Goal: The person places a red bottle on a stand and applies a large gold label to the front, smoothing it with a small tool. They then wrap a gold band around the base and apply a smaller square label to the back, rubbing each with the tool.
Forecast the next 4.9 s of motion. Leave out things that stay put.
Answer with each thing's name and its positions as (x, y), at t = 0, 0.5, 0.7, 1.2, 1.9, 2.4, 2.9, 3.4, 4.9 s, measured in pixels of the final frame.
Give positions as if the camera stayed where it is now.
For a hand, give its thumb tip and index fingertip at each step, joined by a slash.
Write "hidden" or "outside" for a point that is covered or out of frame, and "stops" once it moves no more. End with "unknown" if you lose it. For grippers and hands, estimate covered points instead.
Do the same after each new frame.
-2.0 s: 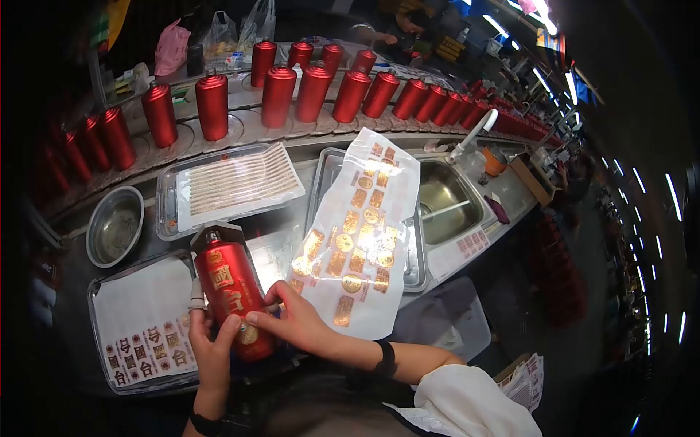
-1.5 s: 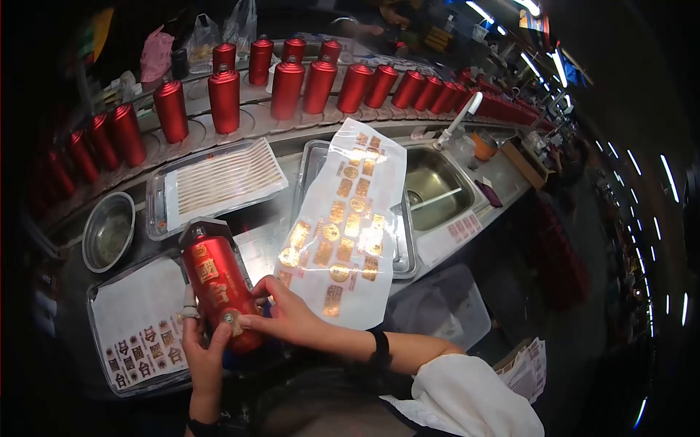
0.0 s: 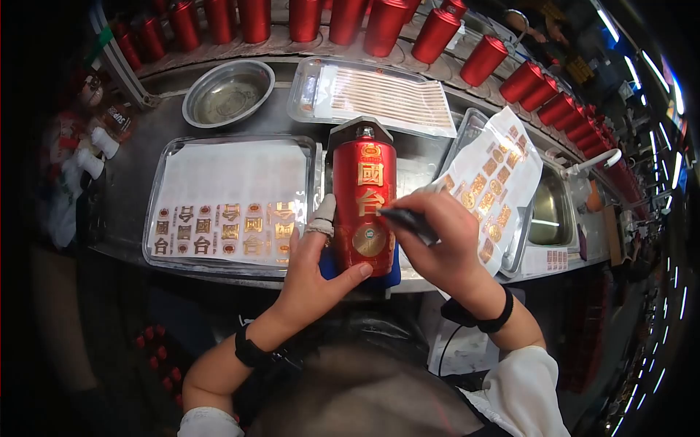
small blue squeegee: (409, 224) (386, 285) (350, 283) (409, 266) (404, 272) (414, 277) (411, 275) (408, 275) (394, 267)
left hand: (368, 272)/(331, 205) (333, 258)/(309, 205) (327, 259)/(306, 210) (343, 290)/(344, 251) (350, 294)/(352, 270) (338, 292)/(341, 265) (366, 277)/(367, 249) (348, 258)/(346, 234) (339, 295)/(341, 264)
right hand: (396, 225)/(400, 207) (394, 299)/(386, 289) (346, 307)/(346, 306) (402, 262)/(415, 252) (399, 262)/(411, 250) (408, 264)/(422, 254) (405, 266)/(420, 256) (402, 266)/(417, 256) (397, 286)/(396, 279)

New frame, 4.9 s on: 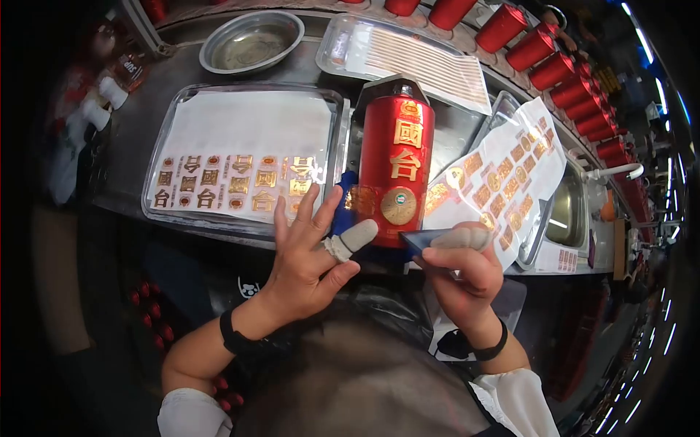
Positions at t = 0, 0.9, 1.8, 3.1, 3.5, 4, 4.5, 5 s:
small blue squeegee: (424, 241) (419, 301) hidden hidden hidden hidden hidden hidden
gold band label: (398, 205) (413, 195) (402, 208) stops
left hand: (358, 266)/(363, 231) (397, 252)/(366, 137) (391, 197)/(361, 137) (393, 212)/(358, 145) (389, 201)/(360, 145) (390, 201)/(360, 143) (392, 190)/(375, 153) (395, 190)/(380, 162)
right hand: (424, 263)/(426, 255) (405, 291)/(373, 253) (416, 203)/(426, 199) (407, 208)/(427, 196) (410, 204)/(426, 197) (413, 204)/(426, 197) (427, 198)/(430, 199) (415, 213)/(428, 201)

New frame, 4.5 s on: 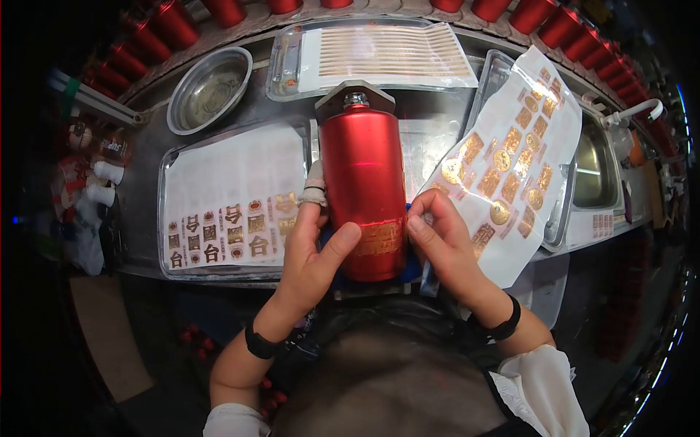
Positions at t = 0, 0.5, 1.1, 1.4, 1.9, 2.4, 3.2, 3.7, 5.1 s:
small blue squeegee: hidden hidden hidden hidden (390, 249) (415, 236) (413, 275) (355, 251) (418, 255)
gold band label: (378, 237) (379, 238) (379, 238) (376, 238) (353, 237) (363, 240) (358, 240) (360, 244) (364, 237)
left hand: (355, 226)/(339, 181) (359, 225)/(346, 190) (361, 227)/(347, 188) (359, 226)/(341, 180) (351, 247)/(321, 188) (349, 251)/(321, 188) (367, 293)/(361, 247) (349, 281)/(328, 233) (374, 279)/(367, 222)
right hand: (404, 220)/(411, 216) (393, 239)/(411, 219) (393, 224)/(410, 218) (396, 224)/(410, 220) (388, 241)/(401, 220) (403, 227)/(413, 208) (404, 278)/(404, 262) (350, 250)/(334, 237) (413, 250)/(418, 229)

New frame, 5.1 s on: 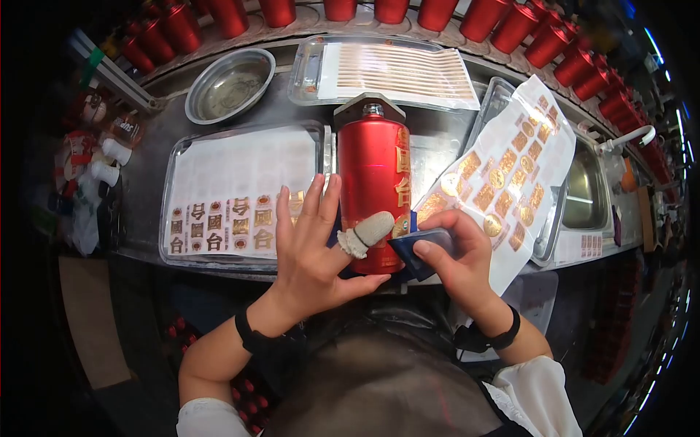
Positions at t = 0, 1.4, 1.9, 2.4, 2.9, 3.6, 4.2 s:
small blue squeegee: (420, 250) (425, 239) (437, 239) (384, 274) (434, 270) (436, 213) (449, 227)
left hand: (377, 272)/(376, 217) (359, 277)/(375, 246) (372, 286)/(366, 226) (356, 278)/(359, 229) (371, 289)/(379, 249) (376, 272)/(363, 211) (373, 271)/(349, 193)
right hand: (416, 245)/(421, 227) (421, 227)/(428, 211) (431, 231)/(445, 213) (395, 302)/(382, 288) (415, 275)/(425, 260) (419, 218)/(431, 202) (443, 221)/(454, 204)

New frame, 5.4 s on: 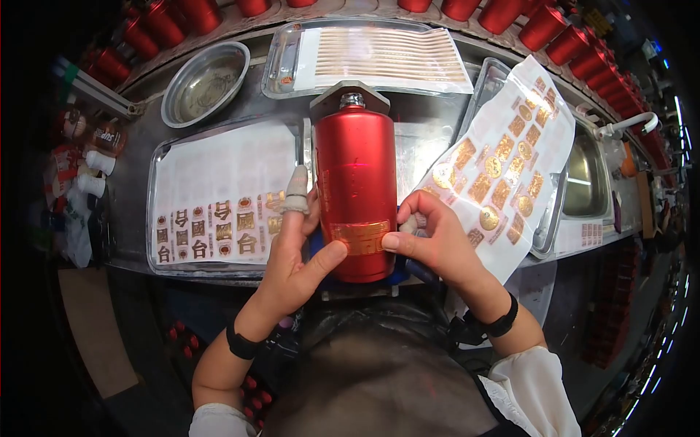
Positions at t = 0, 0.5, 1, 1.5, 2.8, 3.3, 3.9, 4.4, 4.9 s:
small blue squeegee: (424, 273) (422, 264) (422, 282) (432, 285) (419, 277) stops
gold band label: (362, 237) (364, 237) (369, 237) (391, 240) (375, 235) (373, 237) (376, 236) (375, 237) (372, 240)
left hand: (344, 245)/(302, 173) (348, 247)/(311, 178) (346, 254)/(304, 182) (374, 242)/(331, 194) (370, 241)/(315, 173) (347, 219)/(324, 191) (359, 232)/(316, 174) (358, 226)/(325, 177) (358, 230)/(316, 173)
right hand: (383, 236)/(399, 225) (389, 223)/(399, 221) (395, 236)/(402, 230) (415, 238)/(419, 237) (394, 228)/(398, 232) (394, 229)/(400, 231) (393, 229)/(400, 231) (394, 230)/(401, 232) (382, 225)/(401, 220)

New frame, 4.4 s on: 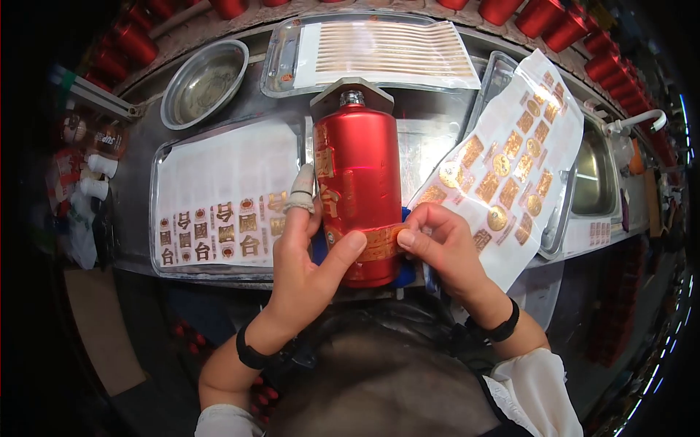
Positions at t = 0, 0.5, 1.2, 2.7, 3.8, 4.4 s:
small blue squeegee: (431, 281) (427, 279) (431, 281) (433, 284) (420, 241) (413, 254)
left hand: (360, 232)/(326, 179) (361, 235)/(317, 175) (359, 237)/(316, 176) (364, 258)/(310, 178) (352, 249)/(306, 181) (351, 250)/(306, 183)
right hand: (398, 235)/(406, 236) (386, 229)/(406, 223) (386, 246)/(408, 223) (389, 246)/(405, 224) (413, 234)/(428, 214) (414, 266)/(417, 254)

